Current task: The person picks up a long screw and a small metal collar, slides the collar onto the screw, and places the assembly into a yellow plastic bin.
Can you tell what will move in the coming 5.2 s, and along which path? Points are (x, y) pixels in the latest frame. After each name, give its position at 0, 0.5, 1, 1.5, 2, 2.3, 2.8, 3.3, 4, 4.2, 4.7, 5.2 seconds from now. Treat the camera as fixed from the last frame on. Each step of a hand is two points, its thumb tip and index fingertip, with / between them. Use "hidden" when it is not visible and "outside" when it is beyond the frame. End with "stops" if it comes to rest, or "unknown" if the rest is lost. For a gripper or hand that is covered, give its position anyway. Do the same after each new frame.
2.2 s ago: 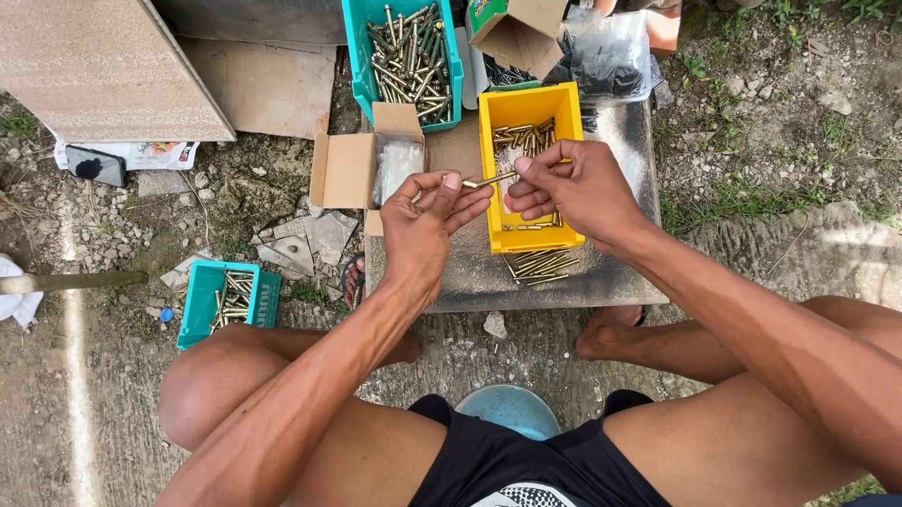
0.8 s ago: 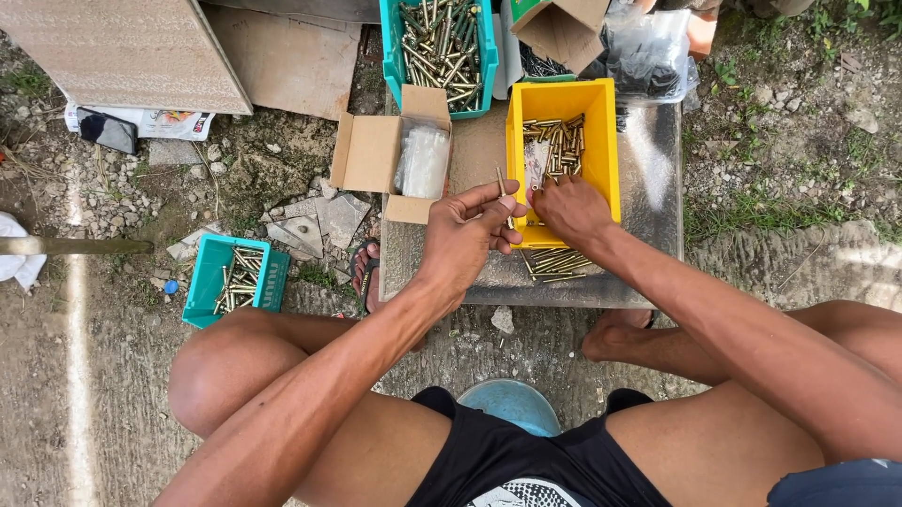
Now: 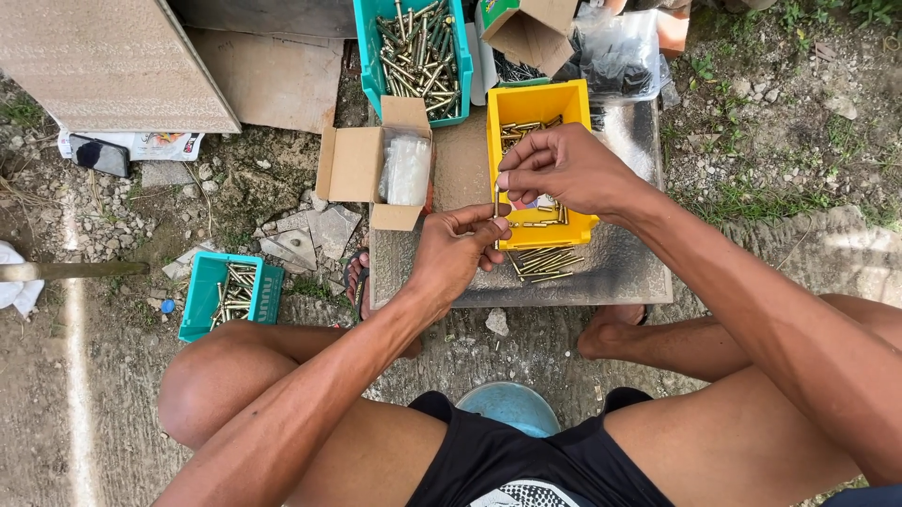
long brass screw: (496, 214) (492, 210) (478, 206) (472, 207) (475, 209) (490, 201) (499, 200) (497, 198) (492, 199) (493, 195) (502, 204) (504, 189)
small metal collar: hidden hidden hidden hidden hidden (508, 146) (504, 187) (499, 181) (496, 177) (497, 174) (503, 194) (506, 185)
left hand: (502, 223)/(504, 208) (493, 200)/(498, 195) (482, 199)/(490, 198) (475, 197)/(481, 196) (481, 202)/(485, 201) (496, 208)/(495, 202) (503, 208)/(500, 197) (500, 199)/(504, 189) (498, 195)/(501, 183) (497, 196)/(498, 183) (502, 209)/(503, 194) (512, 197)/(505, 182)
right hand: (496, 188)/(503, 175) (507, 150)/(504, 158) (532, 148)/(534, 149) (530, 149)/(533, 152) (518, 150)/(514, 151) (503, 158)/(507, 141) (506, 186)/(506, 181) (501, 192)/(502, 178) (501, 175)/(497, 165) (501, 176)/(499, 168) (501, 200)/(510, 190) (539, 137)/(551, 161)

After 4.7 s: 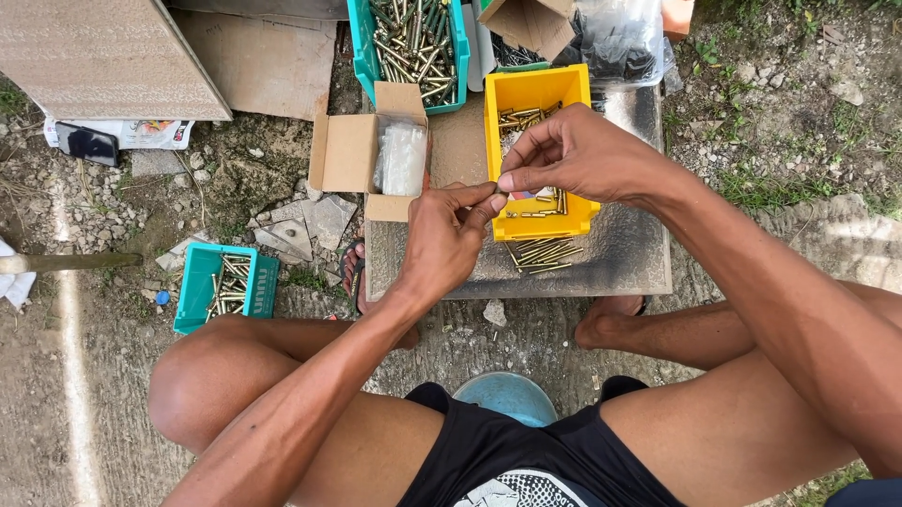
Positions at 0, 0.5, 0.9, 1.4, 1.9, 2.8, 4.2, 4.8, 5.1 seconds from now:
long brass screw: (498, 197) (499, 182) (495, 182) (488, 176) (488, 180) (513, 186) (516, 196) stops
small metal collar: (499, 187) (502, 178) (498, 177) (491, 170) hidden hidden hidden hidden hidden
left hand: (498, 201)/(499, 187) (508, 190)/(501, 174) (494, 188)/(496, 173) (485, 188)/(484, 171) (486, 188)/(485, 171) (515, 199)/(513, 180) (513, 201)/(525, 192) (515, 207)/(530, 197) (516, 209)/(530, 196)
right hand: (497, 194)/(506, 183) (537, 127)/(549, 151) (555, 159)/(555, 163) (549, 133)/(548, 141) (540, 148)/(539, 155) (534, 179)/(517, 147) (534, 190)/(518, 180) (540, 186)/(522, 185) (535, 188)/(524, 188)

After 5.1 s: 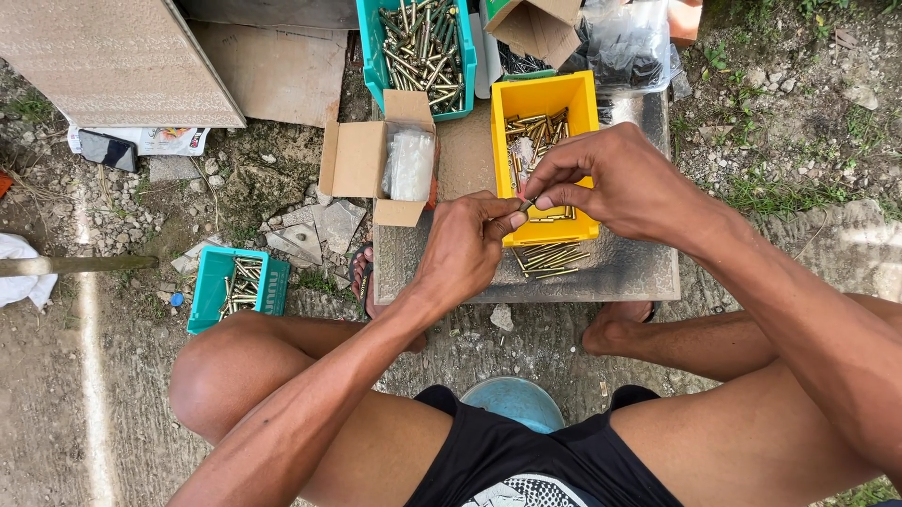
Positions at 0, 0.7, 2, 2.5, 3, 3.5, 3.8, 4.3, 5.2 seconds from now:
long brass screw: (523, 208) (521, 209) (525, 210) (526, 207) (520, 222) (484, 220) (422, 90) hidden hidden
left hand: (520, 218)/(534, 206) (522, 215)/(535, 204) (524, 217)/(536, 208) (523, 217)/(532, 209) (519, 233)/(518, 227) (491, 227)/(492, 236) (428, 113)/(383, 99) (507, 238)/(514, 239) (506, 262)/(512, 263)
right hand: (538, 199)/(527, 198) (523, 187)/(528, 181) (527, 203)/(533, 205) (534, 210)/(525, 200) (529, 206)/(530, 212) (538, 190)/(549, 193) (545, 209)/(551, 188) (565, 176)/(560, 178) (529, 185)/(534, 183)

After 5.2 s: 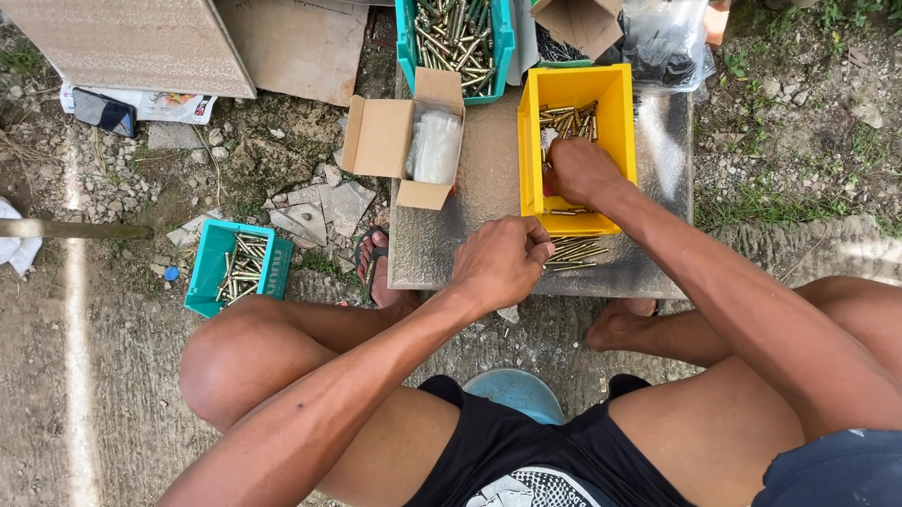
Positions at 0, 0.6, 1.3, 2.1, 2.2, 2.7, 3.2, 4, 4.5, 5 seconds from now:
long brass screw: hidden (540, 262) (545, 230) (550, 193) (550, 196) (549, 187) (546, 184) (511, 168) (512, 170) (536, 175)
brass metal sleeve: hidden hidden (564, 169) (564, 194) (565, 198) hidden hidden hidden hidden hidden
left hand: (544, 251)/(546, 252) (536, 253)/(538, 256) (536, 228)/(533, 205) (538, 185)/(549, 190) (542, 188)/(551, 193) (541, 182)/(556, 179) (561, 186)/(554, 172) (504, 182)/(514, 184) (509, 186)/(514, 179) (528, 192)/(538, 183)
right hand: (557, 177)/(560, 175) (551, 188)/(556, 186) (575, 195)/(585, 195) (586, 206)/(585, 185) (585, 206)/(582, 184) (561, 189)/(552, 169) (553, 147)/(543, 154) (563, 166)/(554, 160) (559, 167)/(551, 160) (560, 144)/(560, 137)

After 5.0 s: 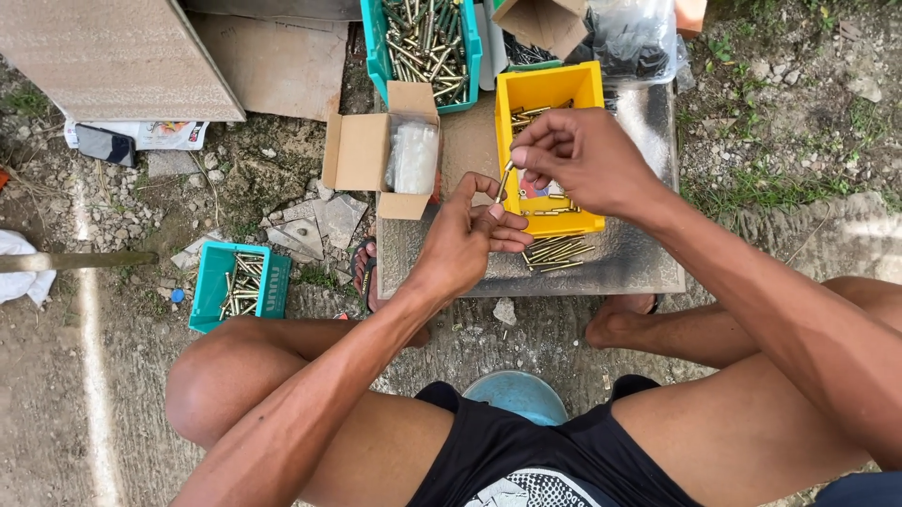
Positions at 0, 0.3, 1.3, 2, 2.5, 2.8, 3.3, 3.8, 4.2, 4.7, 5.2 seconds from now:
long brass screw: (502, 189) (506, 201) (484, 189) (494, 201) (476, 207) (474, 206) (479, 206) (479, 205) (478, 204) (490, 197) (502, 192)
right hand: (518, 159)/(519, 151) (508, 190)/(513, 184) (538, 148)/(536, 145) (565, 161)/(546, 161) (558, 164)/(546, 165) (550, 160)/(552, 161) (543, 159)/(539, 166) (525, 192)/(521, 188) (527, 200)/(526, 204) (523, 175)/(531, 169) (518, 192)/(523, 180)

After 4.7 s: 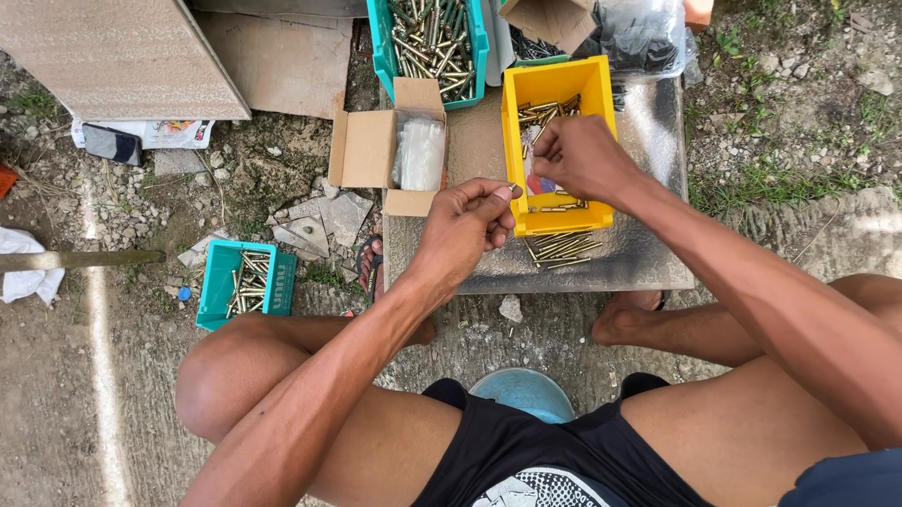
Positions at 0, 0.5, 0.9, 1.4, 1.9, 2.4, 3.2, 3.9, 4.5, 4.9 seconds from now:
long brass screw: (500, 193) (513, 188) (520, 191) (527, 196) (524, 203) (522, 202) (523, 200) (529, 196) (524, 198) (521, 195)
small metal nut: hidden (526, 181) (529, 185) (536, 192) (531, 199) (527, 200) (529, 198) (537, 194) (533, 192) (530, 191)
left hand: (506, 193)/(520, 194) (507, 191)/(523, 194) (515, 192)/(530, 198) (523, 196)/(535, 206) (522, 204)/(534, 212) (520, 203)/(532, 216) (518, 202)/(529, 213) (525, 198)/(534, 212) (522, 198)/(532, 212) (517, 196)/(527, 210)
right hand: (532, 170)/(540, 165) (530, 188)/(535, 175) (538, 195)/(535, 177) (541, 203)/(533, 183) (534, 199)/(534, 194) (531, 184)/(546, 204) (541, 203)/(534, 197) (539, 210)/(528, 184) (537, 195)/(528, 185) (530, 203)/(519, 185)

